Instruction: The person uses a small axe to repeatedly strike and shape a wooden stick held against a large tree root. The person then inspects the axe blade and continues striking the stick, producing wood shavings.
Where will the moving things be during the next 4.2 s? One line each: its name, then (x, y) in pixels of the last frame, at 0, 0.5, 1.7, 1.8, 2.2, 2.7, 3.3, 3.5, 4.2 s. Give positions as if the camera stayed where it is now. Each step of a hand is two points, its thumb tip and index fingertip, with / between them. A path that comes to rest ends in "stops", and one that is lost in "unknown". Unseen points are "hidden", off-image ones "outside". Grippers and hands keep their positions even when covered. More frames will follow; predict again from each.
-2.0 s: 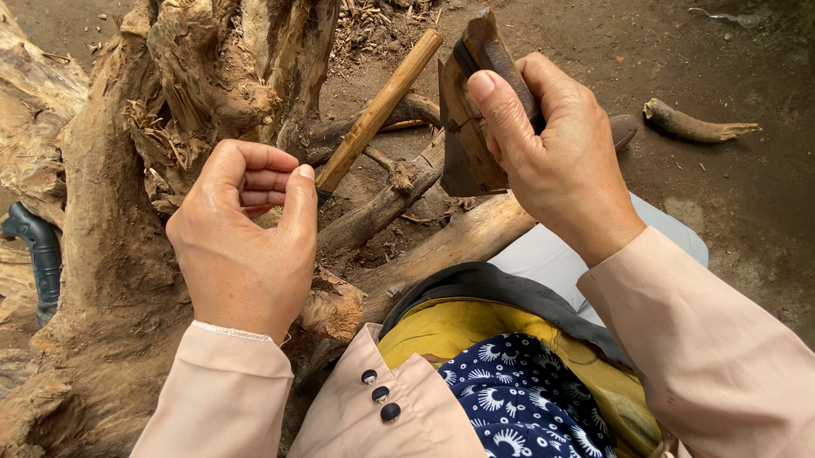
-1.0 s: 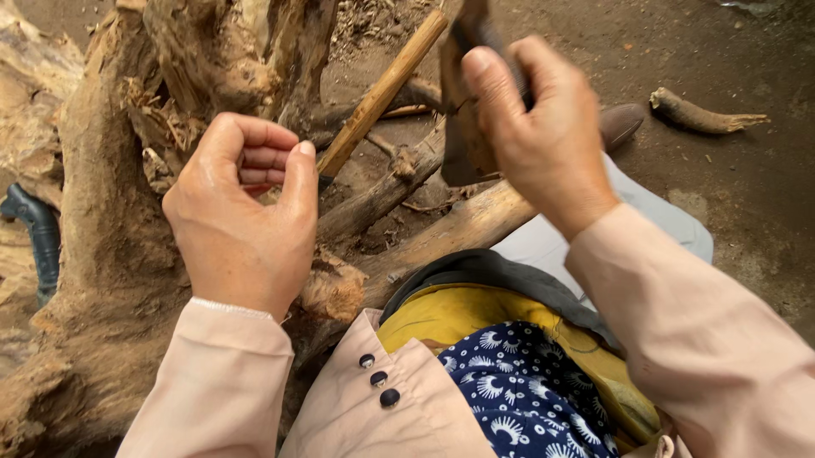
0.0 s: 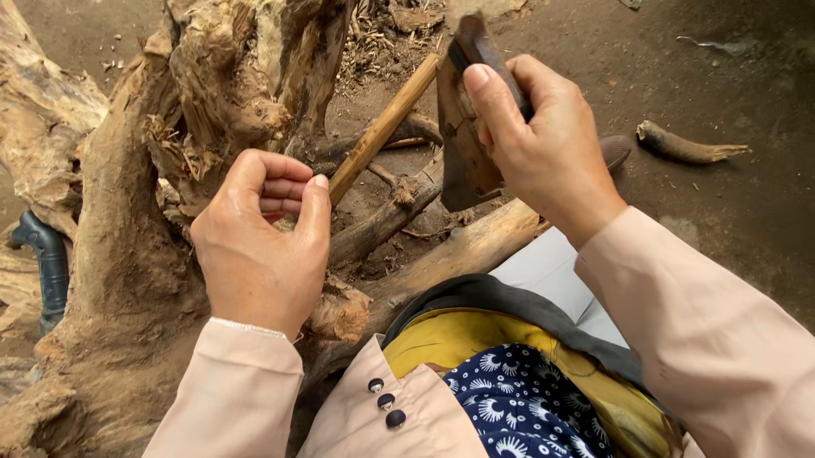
hand saw with wooden handle: (471, 117) (459, 134) (464, 144) (466, 126) (467, 119) (456, 131) (457, 155) (462, 129) (466, 129)
right hand: (468, 78)/(486, 121) (459, 97)/(481, 128) (455, 100)/(482, 130) (462, 106)/(483, 139) (462, 84)/(483, 121) (455, 99)/(475, 125) (454, 122)/(478, 145) (463, 98)/(483, 128) (465, 110)/(478, 139)

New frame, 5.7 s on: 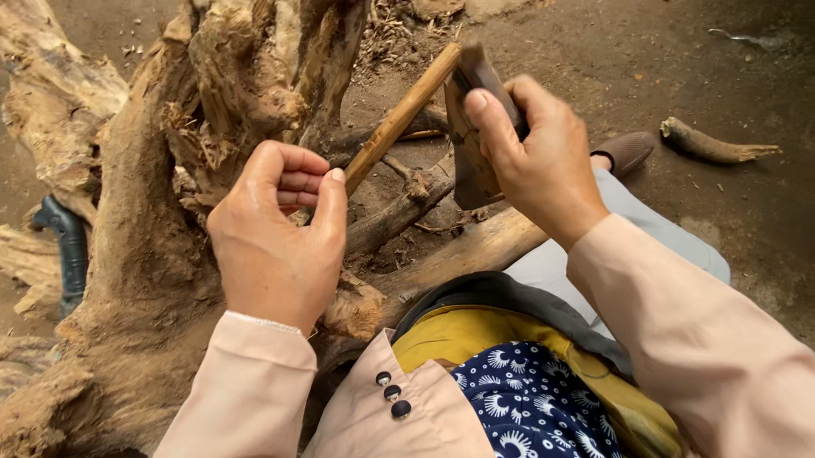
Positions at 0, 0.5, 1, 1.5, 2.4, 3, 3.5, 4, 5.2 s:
hand saw with wooden handle: (474, 132) (473, 129) (469, 150) (487, 118) (486, 124) (470, 155) (478, 131) (482, 107) (460, 97)
right hand: (472, 103)/(496, 126) (474, 115)/(497, 137) (471, 109)/(495, 127) (492, 83)/(507, 119) (485, 123)/(503, 145) (477, 117)/(495, 135) (483, 101)/(495, 128) (480, 75)/(496, 106) (459, 30)/(480, 66)

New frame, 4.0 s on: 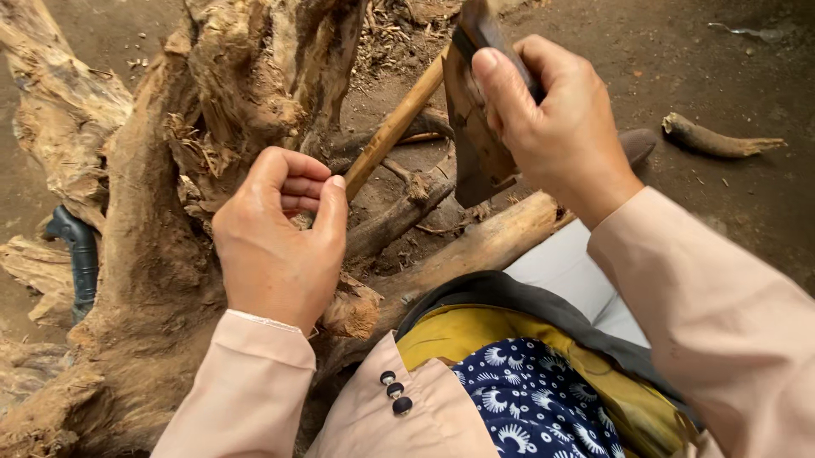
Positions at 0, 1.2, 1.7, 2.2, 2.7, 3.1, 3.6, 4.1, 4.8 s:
hand saw with wooden handle: (476, 112) (455, 103) (484, 135) (486, 130) (466, 152) (470, 141) (470, 155) (481, 123) (469, 144)
right hand: (473, 81)/(490, 110) (453, 38)/(475, 72) (494, 114)/(508, 144) (495, 118)/(503, 141) (474, 119)/(490, 136) (479, 103)/(492, 130) (479, 122)/(490, 144) (490, 100)/(497, 133) (478, 98)/(484, 129)

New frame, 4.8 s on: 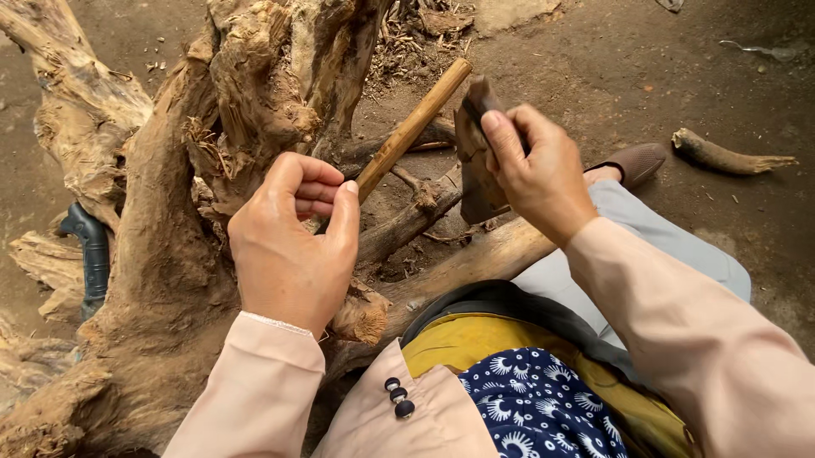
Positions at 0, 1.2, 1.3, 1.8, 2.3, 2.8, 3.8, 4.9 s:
hand saw with wooden handle: (479, 153) (470, 150) (478, 130) (483, 102) (475, 111) (463, 150) (467, 116) (476, 168)
right hand: (490, 108)/(494, 139) (472, 95)/(482, 128) (485, 87)/(491, 125) (497, 68)/(498, 113) (493, 66)/(497, 107) (470, 100)/(478, 125) (473, 35)/(474, 83) (492, 128)/(493, 148)

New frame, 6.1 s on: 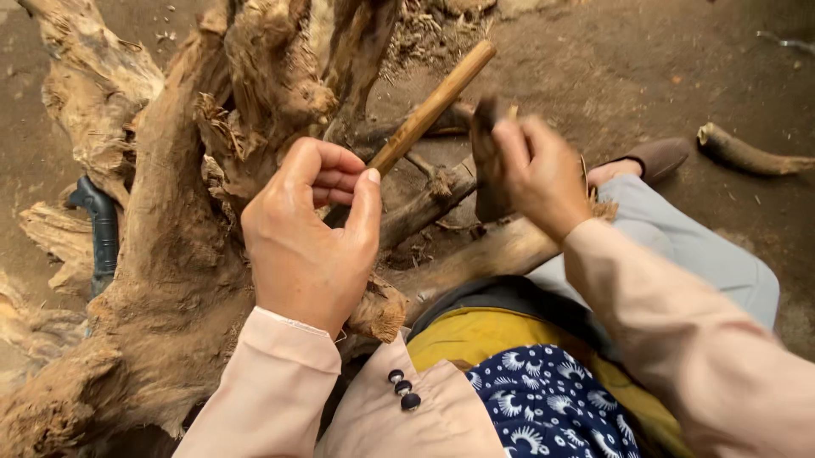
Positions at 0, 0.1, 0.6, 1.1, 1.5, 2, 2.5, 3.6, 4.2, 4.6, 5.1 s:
hand saw with wooden handle: (488, 159) (504, 128) (494, 110) (482, 142) (477, 134) (469, 103) (489, 81) (489, 166) (491, 171) (661, 134) outside
left hand: (369, 173)/(355, 174) (370, 172)/(356, 173) (370, 169)/(352, 173) (370, 174)/(353, 175) (371, 175)/(356, 175) (372, 171)/(356, 176) (375, 171)/(358, 172) (349, 172)/(337, 174) (338, 179)/(327, 181) (334, 164)/(321, 167) (333, 157)/(324, 161)
right hand: (494, 106)/(499, 129) (525, 90)/(522, 123) (504, 70)/(510, 103) (485, 69)/(496, 102) (478, 58)/(489, 96) (450, 14)/(466, 60) (478, 10)/(479, 54) (502, 156)/(506, 168) (481, 155)/(490, 151) (770, 70)/(698, 126) outside

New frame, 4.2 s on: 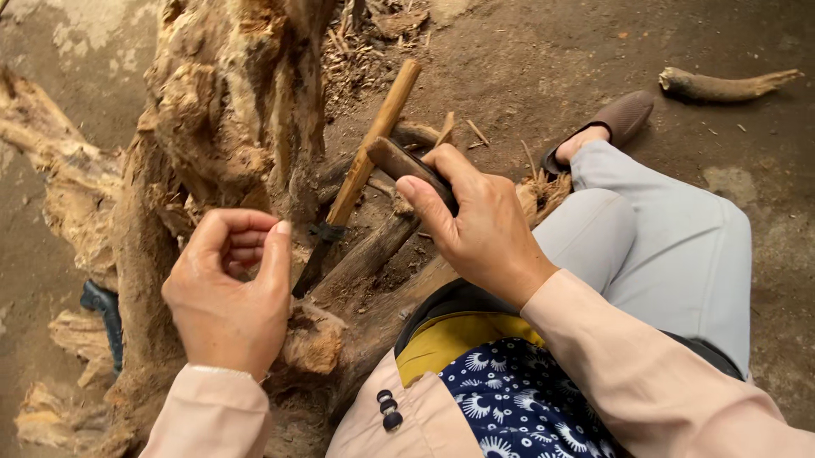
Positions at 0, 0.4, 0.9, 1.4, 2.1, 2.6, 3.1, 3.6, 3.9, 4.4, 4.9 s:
hand saw with wooden handle: (418, 181) (540, 108) (697, 46) (650, 59) outside hidden hidden outside outside outside outside
left hand: (282, 225)/(273, 230) (275, 213)/(265, 219) (273, 207)/(267, 212) (207, 246)/(210, 250) (227, 288)/(215, 291) (620, 268)/(610, 260) unknown
right hand: (400, 170)/(415, 162) (603, 27)/(574, 92) outside/(805, 11) outside/(712, 49) outside unknown

